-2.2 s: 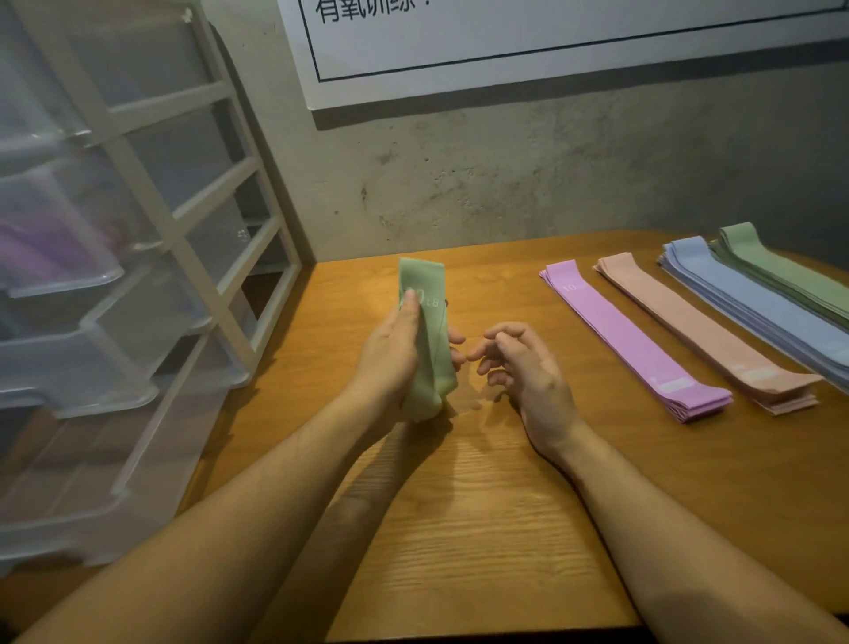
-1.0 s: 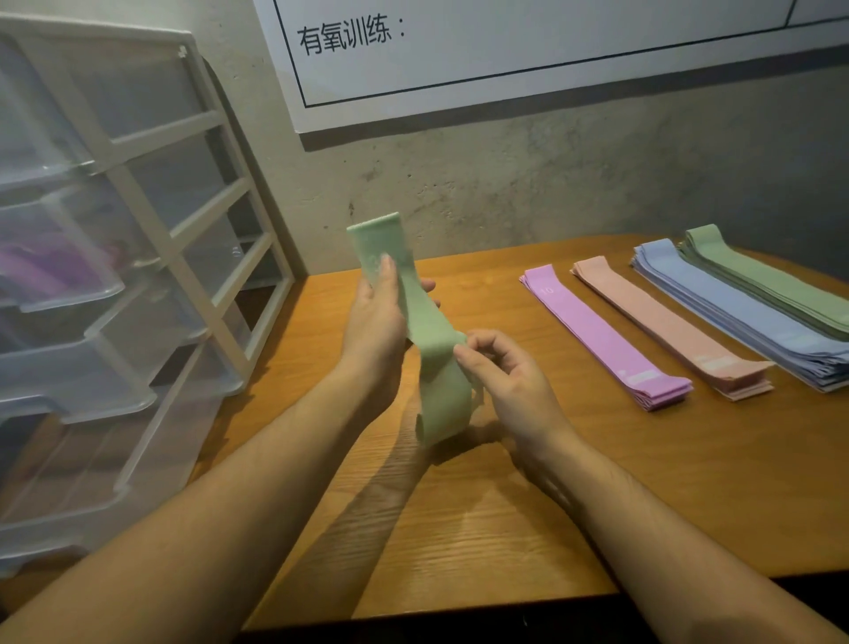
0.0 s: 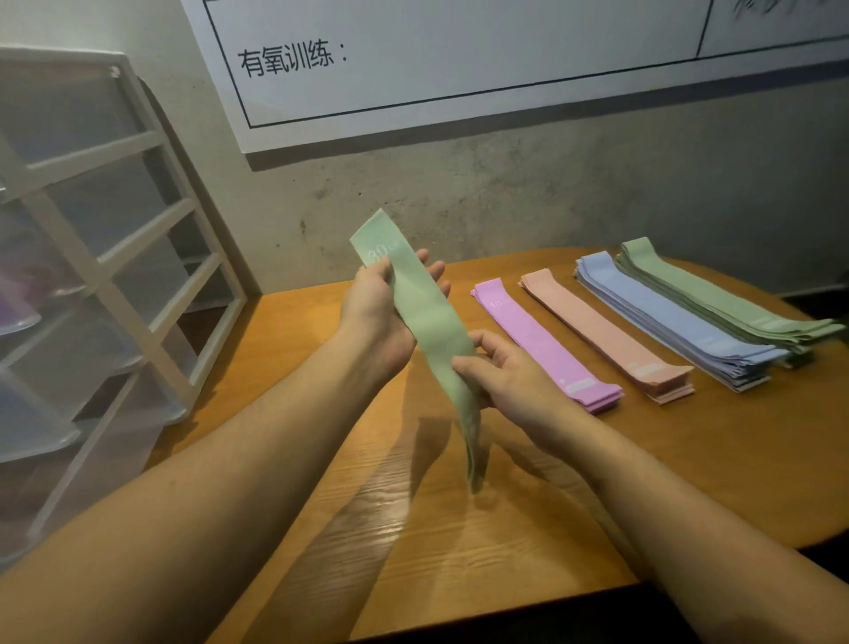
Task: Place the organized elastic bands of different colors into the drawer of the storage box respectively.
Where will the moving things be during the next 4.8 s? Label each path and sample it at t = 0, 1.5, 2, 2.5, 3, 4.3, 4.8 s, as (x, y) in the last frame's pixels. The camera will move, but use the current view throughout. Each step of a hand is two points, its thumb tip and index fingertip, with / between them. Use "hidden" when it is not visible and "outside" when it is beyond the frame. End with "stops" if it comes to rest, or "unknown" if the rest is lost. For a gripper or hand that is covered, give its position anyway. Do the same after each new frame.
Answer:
green elastic band: (438, 332) (707, 289) (705, 283) hidden hidden hidden hidden
purple elastic band: (11, 299) (11, 299) (11, 299) (11, 299) (11, 299) (11, 299) outside
left hand: (396, 260)/(425, 258) (646, 245)/(641, 242) (651, 233)/(652, 221) (591, 258)/(597, 250) (303, 330)/(311, 302) outside outside
right hand: (451, 357)/(442, 353) (754, 322)/(751, 303) (747, 303)/(755, 291) (625, 263)/(617, 261) (294, 309)/(291, 304) outside outside

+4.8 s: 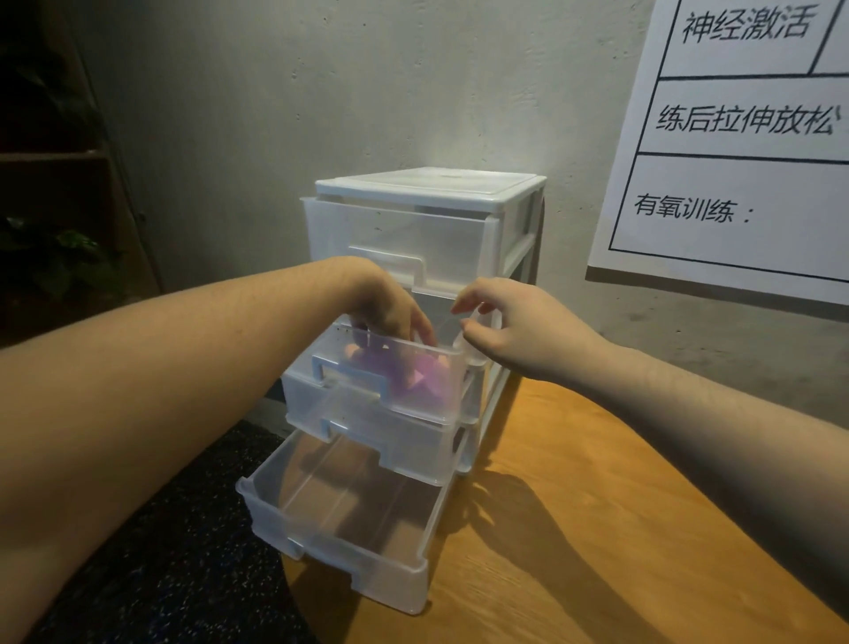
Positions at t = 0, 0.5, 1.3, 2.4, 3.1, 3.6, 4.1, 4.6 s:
purple elastic band: (414, 369) (420, 340) (618, 256) (696, 569) (731, 615) outside outside outside
peach elastic band: (356, 352) (408, 346) (523, 334) (693, 549) (679, 560) stops
left hand: (413, 379)/(433, 353) (404, 341)/(409, 336) (611, 268)/(615, 265) (658, 526)/(668, 528) (674, 546)/(694, 539) (751, 643)/(802, 600) outside/(796, 596) outside
right hand: (460, 319)/(449, 306) (467, 316)/(457, 308) (667, 243)/(648, 238) (756, 546)/(752, 563) outside/(781, 578) outside/(764, 623) outside/(813, 634) outside

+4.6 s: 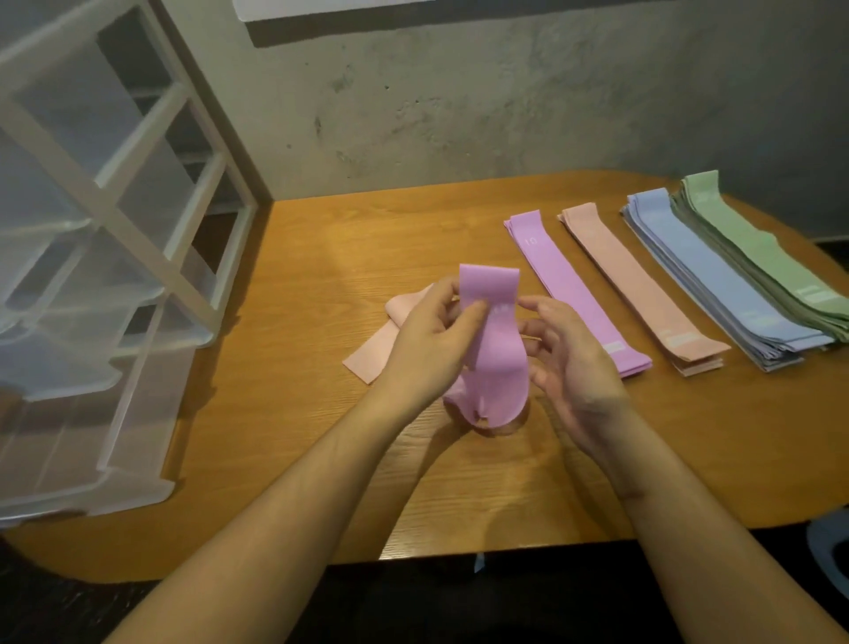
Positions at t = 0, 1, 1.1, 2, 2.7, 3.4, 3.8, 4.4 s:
purple elastic band: (494, 352) (471, 276) (475, 281) (559, 281) (569, 290) (575, 301) stops
peach elastic band: (391, 329) (391, 329) (391, 329) (391, 329) (391, 329) (425, 311) (409, 376) (440, 349)
left hand: (479, 304)/(491, 293) (432, 217)/(444, 204) (434, 224)/(446, 209) (531, 205)/(537, 194) (519, 208)/(515, 198) (425, 335)/(418, 311) (419, 342)/(419, 330) (434, 321)/(462, 321)
right hand: (531, 302)/(510, 302) (542, 340)/(532, 354) (544, 340)/(548, 364) (629, 338)/(634, 354) (633, 338)/(635, 337) (461, 349)/(463, 353) (440, 359)/(458, 296) (486, 292)/(479, 293)

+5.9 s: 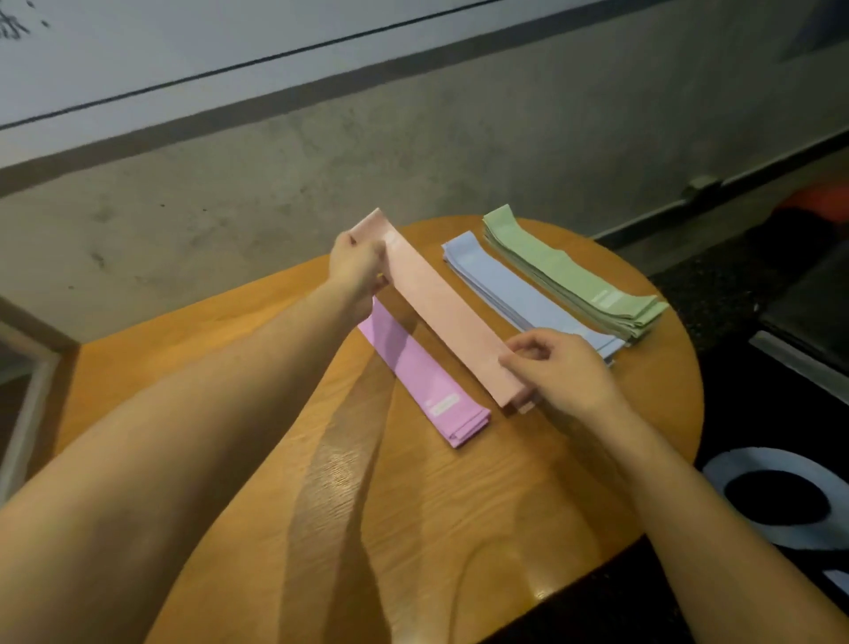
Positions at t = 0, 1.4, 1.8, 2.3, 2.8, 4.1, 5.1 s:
stack of green elastic bands: (565, 275) (565, 275) (559, 278) (561, 283) (564, 258) (244, 475) (253, 491)
peach elastic band: (442, 308) (482, 334) (482, 334) (482, 334) (482, 334) hidden hidden
left hand: (379, 253)/(376, 238) (515, 213)/(499, 201) (516, 233)/(505, 201) (516, 238)/(508, 207) (512, 213)/(516, 181) (148, 557)/(117, 525) (121, 566)/(117, 539)
right hand: (501, 352)/(502, 344) (613, 284)/(617, 274) (610, 302)/(624, 290) (605, 310)/(616, 312) (621, 311)/(631, 296) (328, 450)/(313, 409) (319, 413)/(336, 408)

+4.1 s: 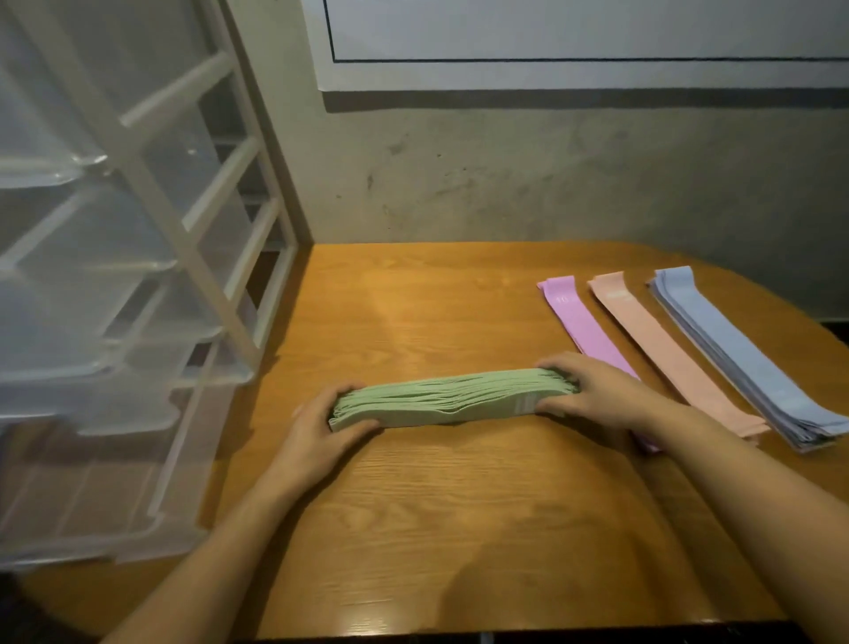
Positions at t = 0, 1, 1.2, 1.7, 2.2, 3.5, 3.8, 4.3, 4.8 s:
stack of green elastic bands: (454, 397) (463, 412) (455, 417) (397, 429) (370, 416) (371, 450) (381, 459) (390, 466) (387, 469)
left hand: (384, 425)/(368, 390) (367, 422)/(365, 402) (365, 419)/(371, 408) (362, 416)/(365, 409) (353, 406)/(359, 398) (370, 455)/(363, 401) (369, 489)/(367, 429) (368, 508)/(358, 413) (359, 500)/(366, 432)
right hand: (535, 406)/(526, 367) (550, 371)/(553, 374) (527, 368)/(539, 366) (378, 395)/(389, 336) (342, 393)/(357, 341) (395, 429)/(378, 394) (402, 485)/(396, 437) (418, 507)/(423, 451) (414, 508)/(405, 431)

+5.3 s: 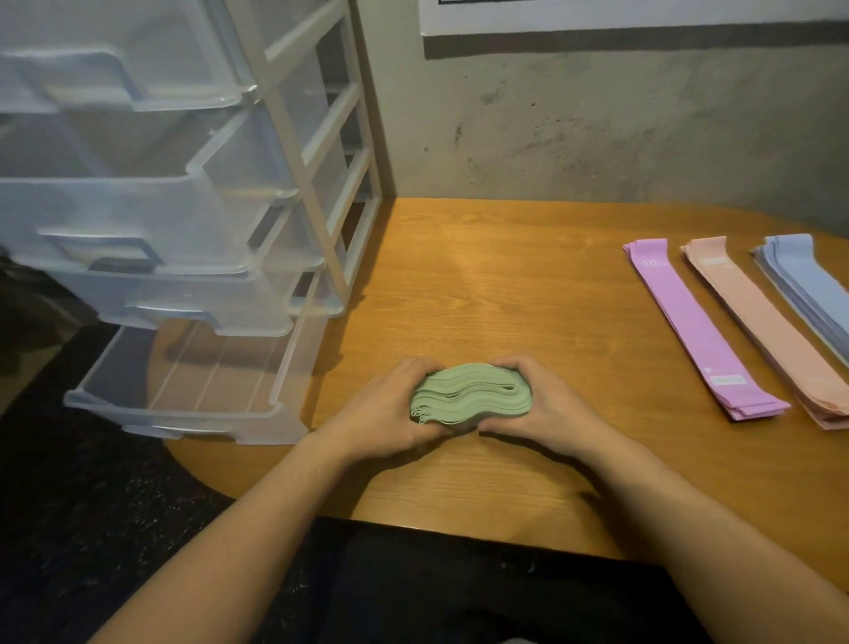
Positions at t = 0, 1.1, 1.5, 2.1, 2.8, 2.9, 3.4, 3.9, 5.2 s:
stack of green elastic bands: (471, 394) (183, 367) (184, 368) (182, 399) (214, 406) (212, 410) (208, 416) (207, 417) hidden
left hand: (461, 428)/(451, 366) (148, 408)/(155, 322) (169, 400)/(176, 333) (147, 431)/(173, 367) (194, 432)/(219, 370) (189, 434)/(217, 374) (208, 383)/(219, 368) (215, 376)/(230, 363) (790, 297)/(810, 272)
right hand: (478, 429)/(485, 369) (224, 410)/(217, 335) (201, 397)/(205, 334) (195, 431)/(222, 366) (212, 436)/(250, 389) (205, 439)/(247, 394) (201, 409)/(230, 378) (249, 390)/(249, 370) outside

